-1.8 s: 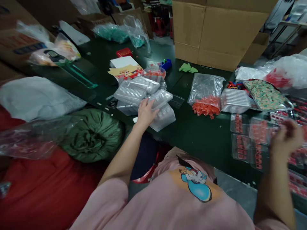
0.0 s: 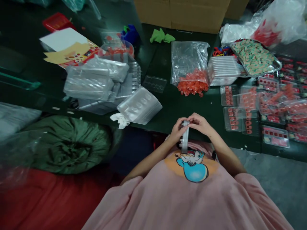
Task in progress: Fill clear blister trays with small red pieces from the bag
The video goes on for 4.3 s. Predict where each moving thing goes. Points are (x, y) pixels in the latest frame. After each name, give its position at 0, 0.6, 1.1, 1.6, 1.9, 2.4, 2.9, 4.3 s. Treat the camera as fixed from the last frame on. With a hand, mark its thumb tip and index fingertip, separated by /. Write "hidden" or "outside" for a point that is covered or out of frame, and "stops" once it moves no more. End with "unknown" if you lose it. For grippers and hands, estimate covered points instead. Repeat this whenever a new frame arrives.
thin stack of clear blister trays: (185, 136) (184, 136) (183, 136) (184, 136) (181, 135) (180, 135) (181, 136) (175, 136)
single clear blister tray: hidden hidden hidden hidden (191, 135) (199, 116) (203, 114) (203, 114)
left hand: (187, 127)/(188, 120) (186, 127)/(187, 121) (186, 127)/(187, 121) (186, 127)/(187, 122) (181, 125)/(182, 122) (181, 126)/(181, 121) (182, 126)/(182, 121) (173, 128)/(173, 123)
right hand: (188, 126)/(187, 122) (187, 128)/(187, 123) (186, 128)/(187, 123) (187, 128)/(189, 124) (194, 127)/(195, 123) (211, 111)/(205, 110) (183, 124)/(182, 122) (190, 116)/(188, 114)

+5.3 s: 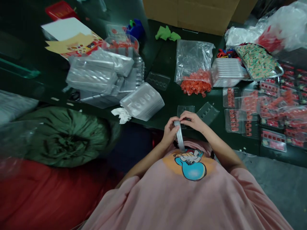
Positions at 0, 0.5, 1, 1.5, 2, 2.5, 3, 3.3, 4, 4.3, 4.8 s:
thin stack of clear blister trays: (179, 135) (180, 136) (180, 136) (177, 136) (164, 135) (168, 138) (169, 139) (169, 139) (167, 140) (165, 138) (146, 141)
single clear blister tray: hidden hidden hidden (183, 133) (176, 115) (174, 109) stops
single clear blister tray: hidden hidden hidden hidden hidden hidden hidden hidden (172, 135) (176, 134) (169, 111)
left hand: (179, 126)/(179, 121) (179, 127)/(179, 121) (180, 128)/(179, 121) (176, 127)/(176, 122) (157, 125)/(156, 121) (166, 126)/(165, 121) (167, 128)/(167, 123) (167, 129)/(167, 123) (166, 129)/(167, 125) (159, 128)/(159, 124) (132, 132)/(136, 128)
right hand: (180, 123)/(179, 122) (180, 123)/(179, 123) (180, 122)/(179, 123) (182, 122)/(184, 121) (187, 107)/(182, 103) (167, 123)/(164, 122) (168, 126)/(167, 124) (168, 127)/(167, 124) (173, 130)/(173, 124) (173, 127)/(173, 122) (179, 106)/(176, 102)

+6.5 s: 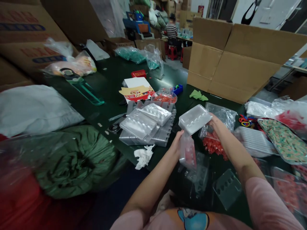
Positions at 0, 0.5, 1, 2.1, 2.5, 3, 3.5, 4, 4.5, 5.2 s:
thin stack of clear blister trays: (188, 151) (191, 123) (195, 133) outside outside outside (167, 222) (195, 222) (177, 202) (198, 229)
single clear blister tray: (227, 188) (227, 188) (227, 188) (227, 188) (227, 188) (227, 188) (227, 188) (230, 185) (206, 168) (204, 172)
single clear blister tray: (200, 185) (200, 185) (200, 185) (200, 185) (200, 185) (200, 185) (200, 185) (200, 185) (197, 169) (184, 168)
single clear blister tray: (204, 180) (204, 180) (204, 180) (204, 180) (204, 180) (204, 180) (204, 180) (204, 180) (195, 164) hidden
single clear blister tray: (194, 170) (194, 170) (194, 170) (194, 170) (194, 170) (194, 170) (194, 170) (194, 170) (185, 155) (179, 152)
single clear blister tray: hidden hidden hidden hidden outside (187, 186) (190, 181) stops
left hand: (184, 131)/(188, 133) (183, 111)/(186, 113) (188, 116)/(191, 118) (195, 208)/(196, 204) (186, 196)/(190, 196) (151, 198)/(155, 197) (166, 189)/(170, 188) (206, 193)/(211, 189) (186, 177)/(190, 169) (206, 196)/(209, 195)

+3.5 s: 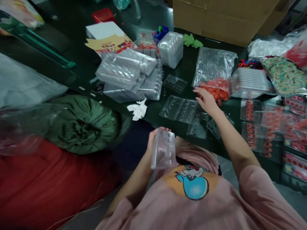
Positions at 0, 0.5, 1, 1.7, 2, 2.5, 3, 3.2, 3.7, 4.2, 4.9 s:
thin stack of clear blister trays: (164, 149) (188, 147) (171, 138) (189, 149) (190, 151) (189, 153) (185, 152) (171, 146) (166, 152) (168, 152) (181, 151)
single clear blister tray: (219, 127) (220, 124) (198, 114) (194, 114) stops
single clear blister tray: (198, 126) (198, 126) (188, 113) (177, 117) stops
single clear blister tray: (190, 112) (190, 112) (185, 105) hidden hidden hidden hidden hidden hidden hidden hidden
single clear blister tray: (187, 111) (187, 111) (176, 105) (170, 105) stops
single clear blister tray: hidden hidden hidden hidden hidden hidden (194, 146) (199, 131) (168, 105) (174, 89) (177, 85)
left hand: (159, 129)/(163, 129) (196, 128)/(201, 126) (177, 119)/(181, 115) (196, 128)/(199, 129) (200, 130)/(200, 131) (199, 132)/(199, 133) (188, 130)/(191, 132) (167, 125)/(171, 126) (161, 131)/(165, 131) (165, 130)/(168, 131) (180, 128)/(184, 128)
right hand: (198, 99)/(194, 94) (222, 126)/(226, 121) (194, 119)/(195, 112) (198, 132)/(196, 129) (199, 133)/(199, 132) (198, 135)/(197, 133) (199, 138)/(199, 133) (204, 124)/(204, 122) (184, 101)/(183, 105) (186, 86)/(182, 86) (182, 132)/(181, 130)

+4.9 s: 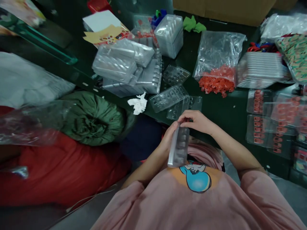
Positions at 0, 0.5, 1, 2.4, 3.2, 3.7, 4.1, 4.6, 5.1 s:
thin stack of clear blister trays: (179, 146) (182, 147) (179, 149) (161, 147) (177, 148) (180, 150) (174, 148) (160, 146) (160, 146)
single clear blister tray: hidden hidden hidden hidden hidden hidden (186, 143) (173, 89) (172, 90)
left hand: (177, 122)/(182, 122) (182, 125)/(186, 125) (180, 125)/(184, 125) (152, 128)/(157, 129) (176, 125)/(180, 126) (181, 126)/(183, 128) (171, 126)/(175, 127) (151, 126)/(157, 127) (152, 125)/(158, 126)
right hand: (180, 126)/(178, 124) (185, 130)/(186, 126) (181, 130)/(181, 125) (181, 95)/(179, 97) (178, 128)/(177, 126) (183, 131)/(183, 127) (186, 132)/(185, 126) (184, 91)/(184, 90) (168, 100)/(167, 102)

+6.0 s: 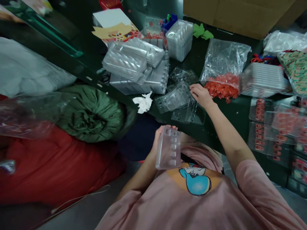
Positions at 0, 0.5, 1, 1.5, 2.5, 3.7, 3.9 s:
thin stack of clear blister trays: (168, 148) (171, 147) (179, 150) (180, 151) (196, 146) (188, 144) (192, 143)
single clear blister tray: hidden hidden hidden (186, 147) (225, 127) stops
left hand: (163, 125)/(169, 127) (166, 124)/(172, 126) (180, 126)/(186, 126) (184, 128)/(188, 130) (202, 123)/(205, 127) (191, 121)/(196, 124) (195, 121)/(200, 125)
right hand: (192, 92)/(189, 94) (181, 99)/(176, 97) (183, 130)/(181, 126) (186, 135)/(187, 130) (245, 122)/(238, 122) (235, 148)/(234, 149) (239, 182)/(234, 180)

